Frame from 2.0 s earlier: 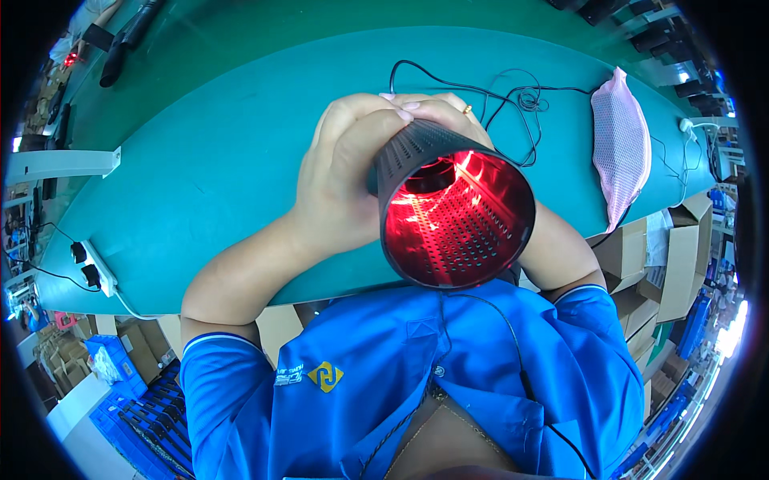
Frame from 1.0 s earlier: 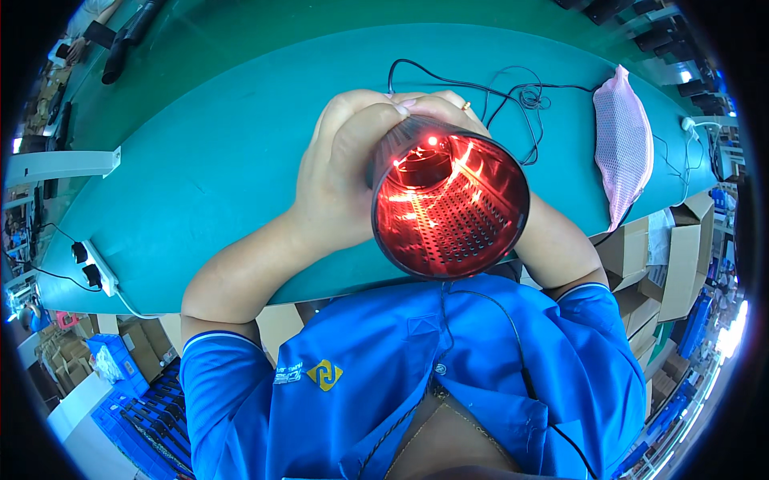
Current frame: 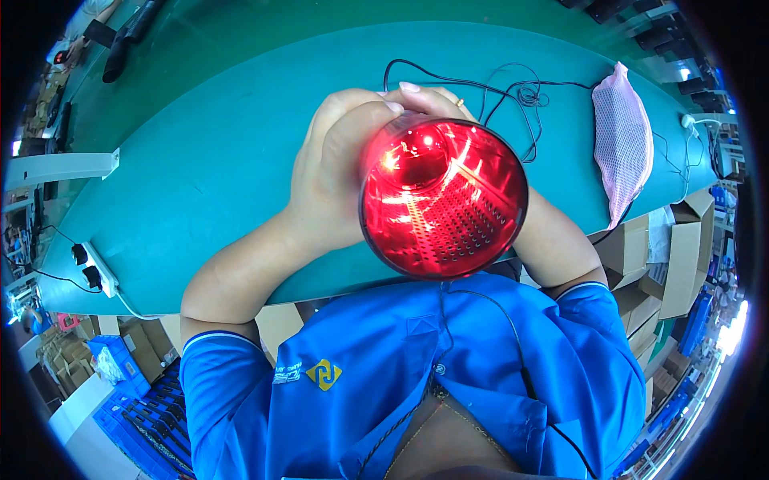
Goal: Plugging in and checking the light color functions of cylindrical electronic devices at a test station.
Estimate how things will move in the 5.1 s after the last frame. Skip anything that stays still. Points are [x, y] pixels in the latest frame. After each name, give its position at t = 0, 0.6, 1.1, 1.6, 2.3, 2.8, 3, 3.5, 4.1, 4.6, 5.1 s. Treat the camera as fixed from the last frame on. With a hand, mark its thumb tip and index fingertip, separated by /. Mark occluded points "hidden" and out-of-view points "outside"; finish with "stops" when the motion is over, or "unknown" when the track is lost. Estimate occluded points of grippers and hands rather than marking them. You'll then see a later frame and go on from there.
black perforated cylindrical device: [441, 190] [417, 187] [331, 205] [444, 229] [464, 239] [297, 73] [320, 78] [449, 19] outside outside outside
black perforated cylindrical device: [143, 19] [143, 19] [143, 19] [143, 19] [143, 19] [143, 19] [143, 19] [143, 19] [143, 19] [143, 19] outside
black test cable with plugs: [484, 85] [484, 85] [484, 85] [484, 85] [484, 85] [484, 85] [526, 109] [541, 104] [543, 105] [524, 107] [499, 109]
left hand: [409, 176]/[403, 110] [421, 189]/[377, 97] [423, 211]/[380, 89] [419, 182]/[427, 106] [422, 197]/[428, 120] [324, 94]/[335, 45] [308, 122]/[342, 48] [470, 50]/[470, 9] outside outside [171, 19]/[149, 9]
right hand: [391, 185]/[393, 91] [394, 151]/[395, 75] [423, 136]/[405, 151] [416, 157]/[387, 134] [416, 154]/[407, 163] [454, 97]/[451, 83] [441, 145]/[434, 127] [477, 143]/[486, 138] [585, 98]/[564, 90] [587, 82]/[567, 78] [501, 75]/[492, 86]

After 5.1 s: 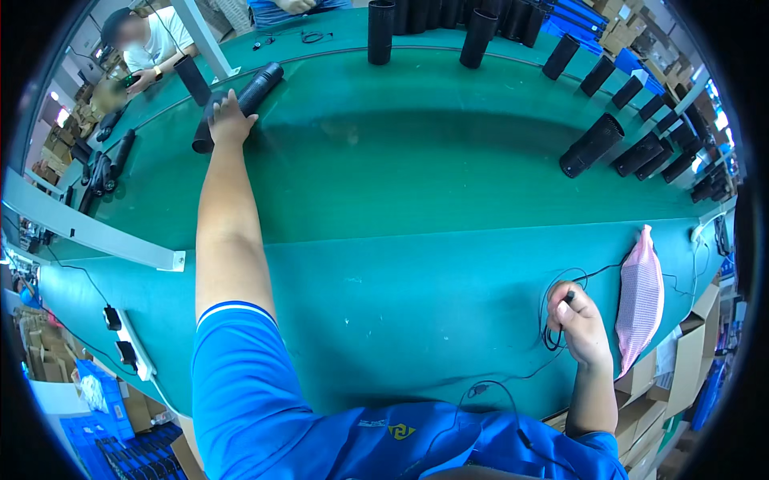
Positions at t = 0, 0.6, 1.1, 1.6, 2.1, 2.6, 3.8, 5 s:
black perforated cylindrical device: [257, 90] [337, 204] [495, 297] [466, 283] [476, 298] [445, 271] [448, 275] [492, 277]
black test cable with plugs: [553, 314] [577, 332] [595, 361] [571, 354] [567, 345] [556, 349] [548, 341] [577, 329]
left hand: [250, 115]/[230, 92] [256, 153]/[261, 138] [506, 343]/[510, 265] [489, 324]/[485, 267] [511, 370]/[493, 302] [468, 299]/[466, 264] [476, 301]/[461, 270] [514, 332]/[496, 265]
right hand: [563, 297]/[554, 301] [539, 322]/[518, 335] [576, 353]/[560, 381] [545, 337]/[530, 357] [526, 345]/[527, 353] [522, 346]/[514, 323] [525, 341]/[530, 336] [515, 338]/[526, 298]

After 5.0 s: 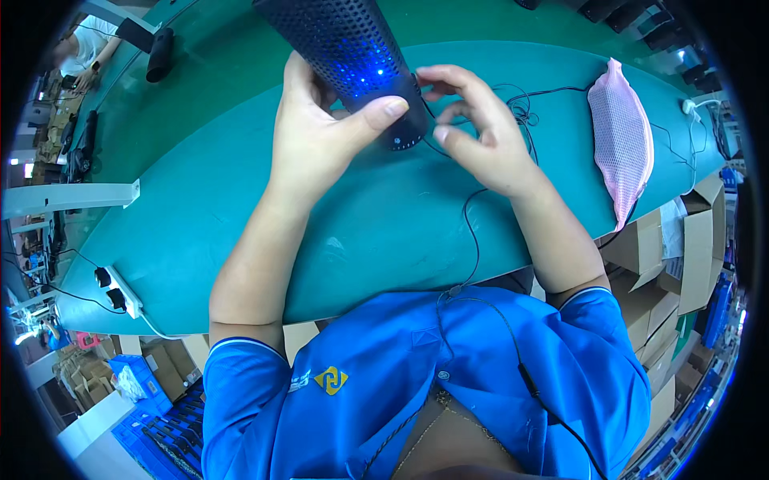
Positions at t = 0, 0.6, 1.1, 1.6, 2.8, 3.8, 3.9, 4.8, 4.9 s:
black perforated cylindrical device: [351, 60] [464, 208] [461, 189] [464, 184] [465, 186] [454, 230] [472, 234] [341, 88] [348, 82]
left hand: [392, 107]/[353, 47] [430, 166]/[419, 95] [429, 159]/[433, 96] unknown
right hand: [422, 135]/[420, 85] [408, 181]/[421, 89] [410, 180]/[414, 98] [410, 173]/[413, 99] [411, 186]/[412, 91] [435, 149]/[416, 144] [435, 150]/[417, 148] [433, 156]/[425, 142] [454, 150]/[448, 131]

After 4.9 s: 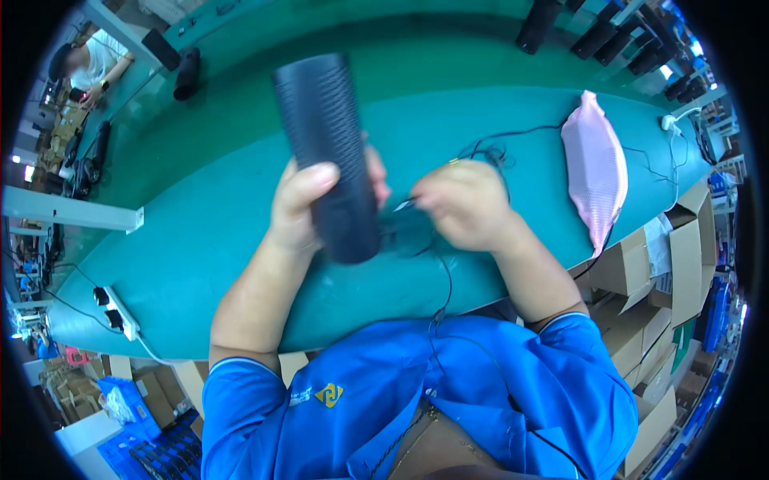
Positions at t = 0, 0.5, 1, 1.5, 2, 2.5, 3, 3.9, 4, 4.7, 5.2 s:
black perforated cylindrical device: [329, 156] [359, 127] outside outside [467, 16] stops
black perforated cylindrical device: [187, 73] [187, 73] [187, 73] [187, 73] [195, 69] [201, 70] [292, 138] [366, 110] [350, 114] [346, 113] [338, 171]
black test cable with plugs: [475, 162] [478, 169] [536, 134] [516, 139] [502, 133] [494, 139] [500, 173] [478, 153] [477, 152] [479, 156] [483, 166]
left hand: [307, 164]/[354, 127] [317, 149]/[354, 113] [328, 4]/[337, 1] [440, 20]/[411, 2] [193, 85]/[169, 78] [193, 62]/[174, 59] [197, 123]/[226, 94] [335, 122]/[370, 107] [330, 121]/[368, 107] [343, 126]/[359, 109] [408, 207]/[369, 136]
right hand: [427, 197]/[422, 180] [400, 217]/[403, 199] [501, 117]/[481, 115] [461, 120]/[446, 113] [451, 127]/[436, 123] [440, 126]/[419, 135] [406, 176]/[390, 195] [453, 138]/[443, 181] [456, 136]/[444, 178] [424, 168]/[429, 192] [415, 177]/[425, 197]

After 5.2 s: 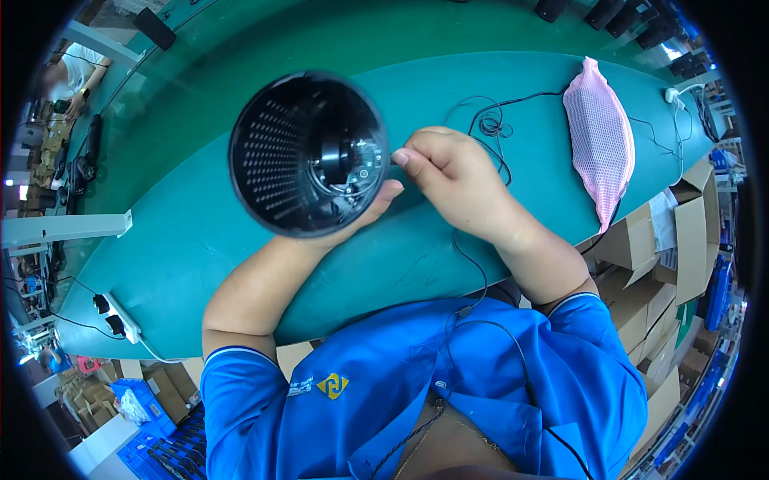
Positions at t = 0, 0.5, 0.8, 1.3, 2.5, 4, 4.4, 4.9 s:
black perforated cylindrical device: [312, 154] [292, 95] [307, 99] [280, 93] [307, 106] [439, 183] [449, 197] [448, 199]
black test cable with plugs: [478, 138] [437, 148] [446, 152] [432, 141] [462, 135] [463, 112] stops
left hand: [394, 188]/[344, 112] [308, 101]/[314, 82] [321, 108]/[333, 88] [299, 99]/[300, 81] [334, 116]/[323, 91] [403, 181]/[386, 120] [402, 176]/[393, 116] [403, 177]/[394, 118]
right hand: [402, 154]/[415, 175] [403, 162]/[385, 143] [408, 166]/[395, 87] [406, 136]/[415, 86] [395, 154]/[402, 163] [389, 176]/[392, 103] [387, 180]/[389, 114] [387, 184]/[385, 116]

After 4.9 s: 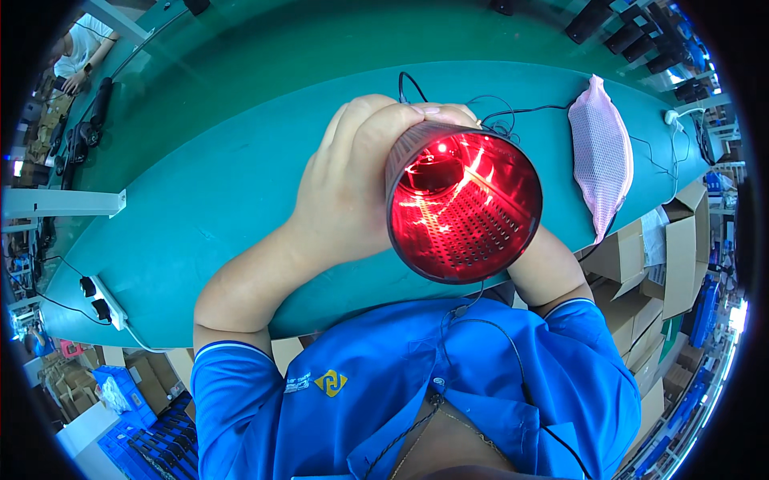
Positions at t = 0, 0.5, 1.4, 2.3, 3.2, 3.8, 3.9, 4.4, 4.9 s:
black perforated cylindrical device: [459, 199] [460, 202] [458, 208] [457, 201] [454, 201] [402, 188] [378, 194] [441, 232] [486, 234]
left hand: [421, 173]/[427, 113] [416, 171]/[423, 113] [418, 175]/[423, 117] [420, 181]/[420, 113] [417, 177]/[425, 109] [405, 174]/[392, 100] [397, 173]/[371, 91] [414, 179]/[412, 108] [429, 198]/[433, 126]
right hand: [402, 180]/[413, 112] [401, 177]/[412, 113] [400, 181]/[413, 114] [396, 184]/[409, 114] [400, 167]/[411, 97] [402, 132]/[412, 70] [404, 132]/[417, 69] [415, 154]/[391, 139] [429, 145]/[408, 135]

